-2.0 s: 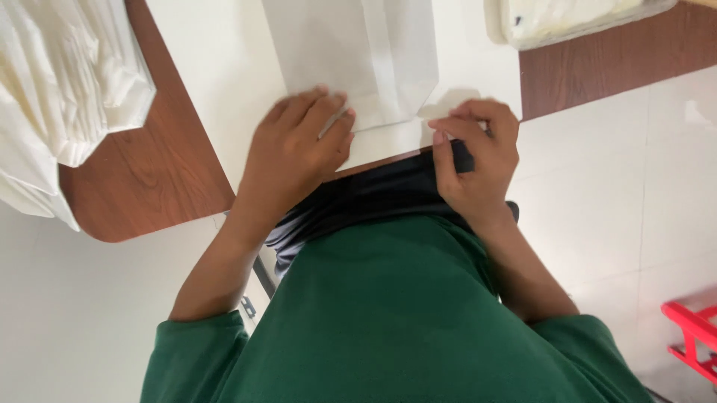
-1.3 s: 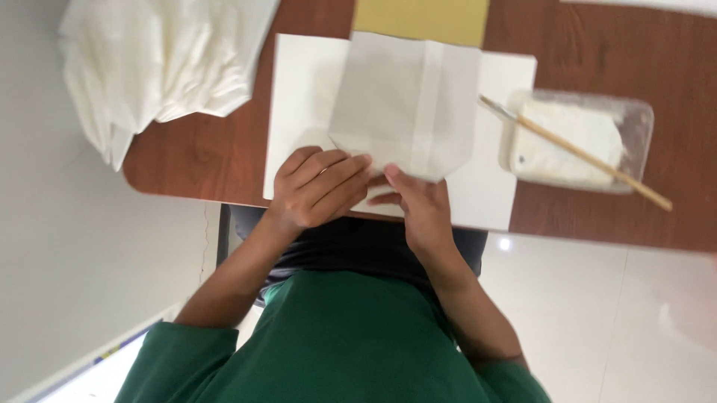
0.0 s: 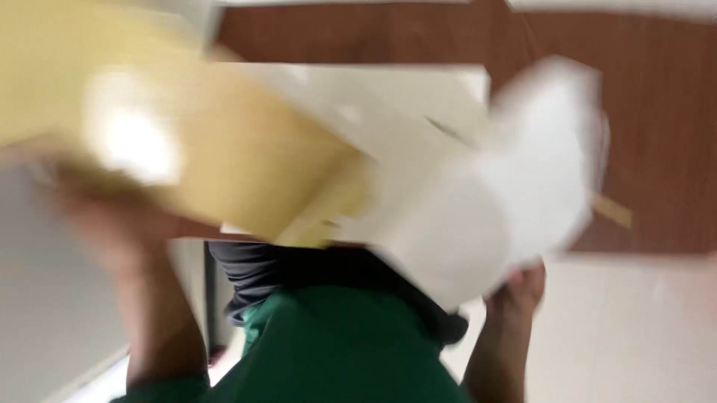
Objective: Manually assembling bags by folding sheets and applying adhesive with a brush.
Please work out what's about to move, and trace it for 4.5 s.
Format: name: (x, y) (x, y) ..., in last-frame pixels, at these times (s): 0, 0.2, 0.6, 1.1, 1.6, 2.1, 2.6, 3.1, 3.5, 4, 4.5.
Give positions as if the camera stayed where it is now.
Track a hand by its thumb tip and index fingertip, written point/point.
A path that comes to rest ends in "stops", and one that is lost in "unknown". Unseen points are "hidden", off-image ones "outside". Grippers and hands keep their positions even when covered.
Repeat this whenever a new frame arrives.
white paper bag: (504, 196) (610, 270) (397, 104) (118, 93) (110, 79) hidden hidden hidden hidden hidden hidden
yellow cardboard template: (168, 123) (354, 121) (251, 125) (236, 130) (320, 117) (346, 123) (353, 132) (340, 93) (340, 72) (350, 80) (373, 63)
left hand: (76, 163)/(79, 129) (270, 116)/(289, 116) (266, 261)/(247, 191) (87, 194)/(101, 199) (205, 191)/(198, 134) (274, 179)/(261, 130) (279, 180)/(259, 133) (274, 178)/(255, 132) (272, 176)/(256, 131) (277, 180)/(263, 130) (417, 226)/(419, 215)
right hand: (514, 272)/(514, 232) (542, 261)/(531, 259) (347, 208)/(359, 171) (240, 169)/(248, 161) (341, 158)/(346, 154) (413, 226)/(382, 191) (402, 246)/(392, 234) (391, 230)/(379, 219) (347, 206)/(353, 177) (390, 199)/(394, 179) (653, 165)/(656, 159)

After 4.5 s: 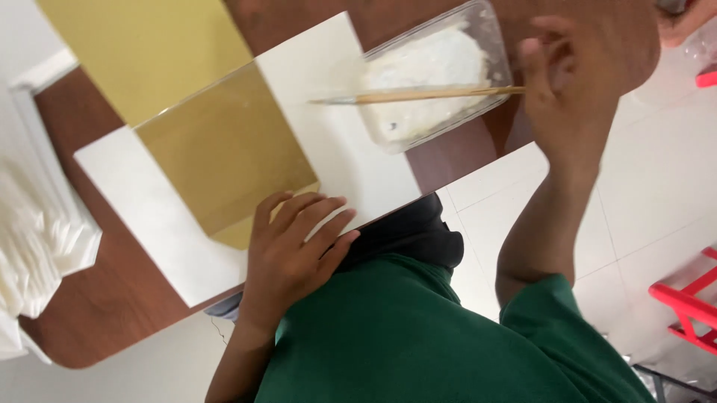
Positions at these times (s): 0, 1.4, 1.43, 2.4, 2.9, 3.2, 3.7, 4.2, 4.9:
yellow cardboard template: (196, 95) (199, 110) (199, 112) (232, 87) (241, 86) (287, 65) stops
white paper sheet: (314, 123) (314, 123) (314, 123) (314, 123) (314, 123) (227, 183) (213, 188) (251, 152) (304, 160)
left hand: (350, 224)/(345, 214) (150, 194)/(106, 174) (149, 194)/(107, 174) (126, 208)/(106, 197) (146, 202)/(95, 186) (150, 197)/(117, 181) (143, 238)/(106, 216) (250, 203)/(256, 181) (280, 156)/(278, 147)
right hand: (534, 39)/(535, 29) (335, 212)/(329, 191) (320, 222)/(312, 198) (316, 180)/(296, 186) (317, 208)/(305, 182) (323, 199)/(309, 182) (323, 200)/(307, 183) (324, 200)/(310, 183) (339, 196)/(317, 178)

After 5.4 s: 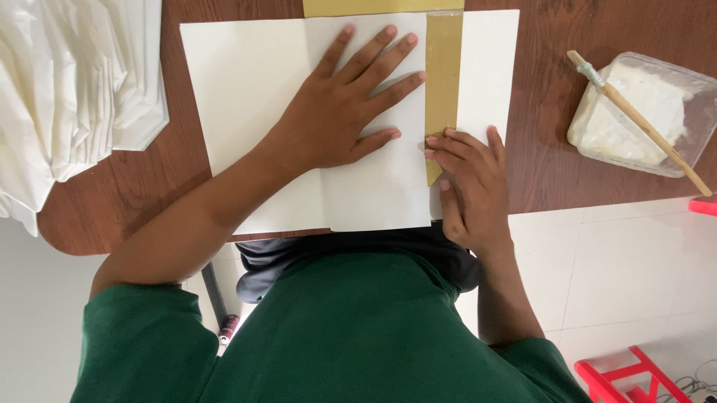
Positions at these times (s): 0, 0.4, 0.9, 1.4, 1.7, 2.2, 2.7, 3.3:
left hand: (402, 128)/(422, 76) (399, 135)/(424, 70) (401, 85)/(421, 49) (376, 48)/(402, 49) (380, 42)/(406, 38) (398, 70)/(403, 48) (404, 85)/(404, 50) (401, 85)/(403, 51)
right hand: (449, 177)/(427, 155) (444, 176)/(428, 156) (481, 180)/(468, 181) (339, 203)/(326, 168) (337, 244)/(315, 201) (462, 163)/(498, 122) (463, 159)/(490, 121) (480, 161)/(519, 127)

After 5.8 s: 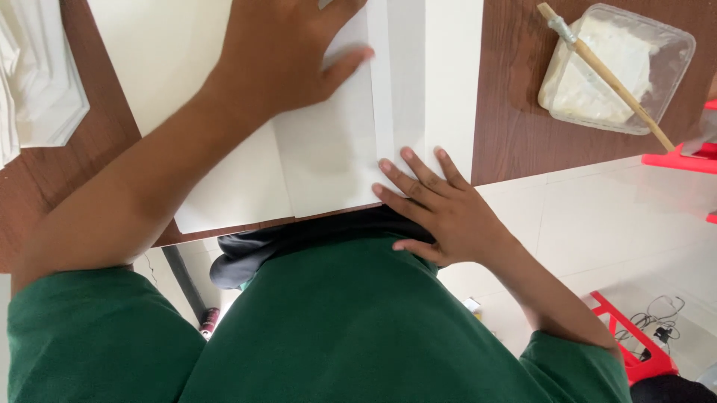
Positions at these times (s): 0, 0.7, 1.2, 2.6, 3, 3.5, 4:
white paper sheet: (353, 101) (351, 76) (354, 83) (373, 110) stops
clear plastic glue tub: (616, 69) (616, 69) (616, 69) (616, 69) (616, 69) (616, 69) (605, 90)
wooden-handled glue brush: (607, 76) (607, 76) (607, 76) (607, 76) (607, 76) outside (662, 258)
right hand: (392, 244)/(375, 190) (421, 107)/(409, 67) (394, 110)/(401, 63) (469, 167)/(498, 157) (634, 94)/(661, 81) outside (691, 259)/(685, 257)

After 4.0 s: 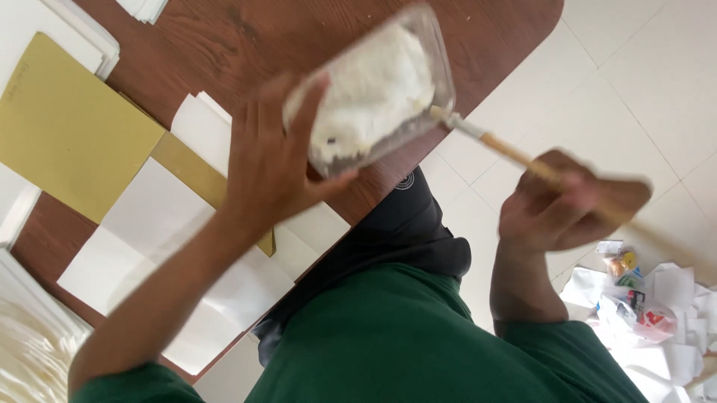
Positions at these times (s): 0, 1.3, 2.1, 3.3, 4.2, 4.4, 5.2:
clear plastic glue tub: (372, 92) (360, 125) (350, 118) stops
wooden-handled glue brush: (577, 194) (475, 259) (501, 228) (174, 174) (178, 167) (153, 164) (190, 169)
left hand: (364, 166)/(321, 81) (364, 179)/(331, 149) (211, 222)/(162, 204) (227, 286)/(149, 211) (239, 280)/(150, 209) stops
right hand: (575, 196)/(572, 194) (450, 234)/(446, 231) (478, 247)/(464, 223) (123, 240)/(175, 231) (134, 232)/(179, 231) (100, 235)/(150, 216) (141, 242)/(199, 246)

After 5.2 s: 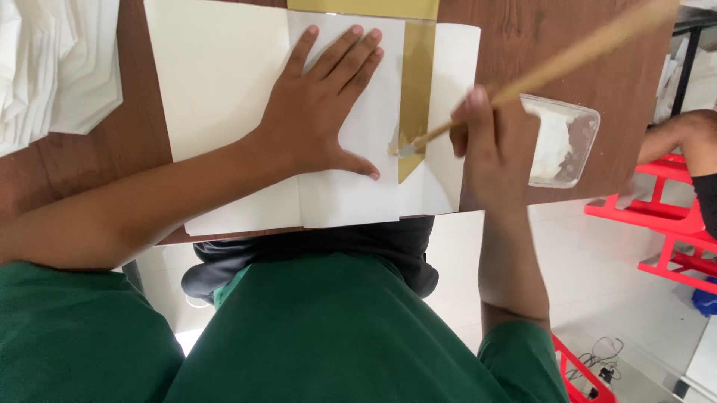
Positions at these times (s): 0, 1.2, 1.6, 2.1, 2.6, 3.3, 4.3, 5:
clear plastic glue tub: (549, 141) (549, 141) (549, 141) (567, 152) (562, 157) (567, 149) (557, 145) (557, 145)
wooden-handled glue brush: (536, 78) (632, 266) (637, 288) (575, 276) (594, 277) (574, 270) (611, 258) (560, 125)
left hand: (379, 178)/(380, 47) (401, 130)/(396, 47) (500, 185)/(535, 87) (541, 198)/(561, 124) (535, 196)/(557, 131) (537, 197)/(558, 125) (503, 191)/(542, 88) (377, 139)/(382, 33)
right hand: (480, 88)/(454, 129) (673, 280)/(637, 268) (632, 243)/(600, 237) (563, 236)/(555, 226) (587, 256)/(561, 241) (570, 246)/(554, 234) (625, 257)/(593, 244) (552, 111)/(526, 104)

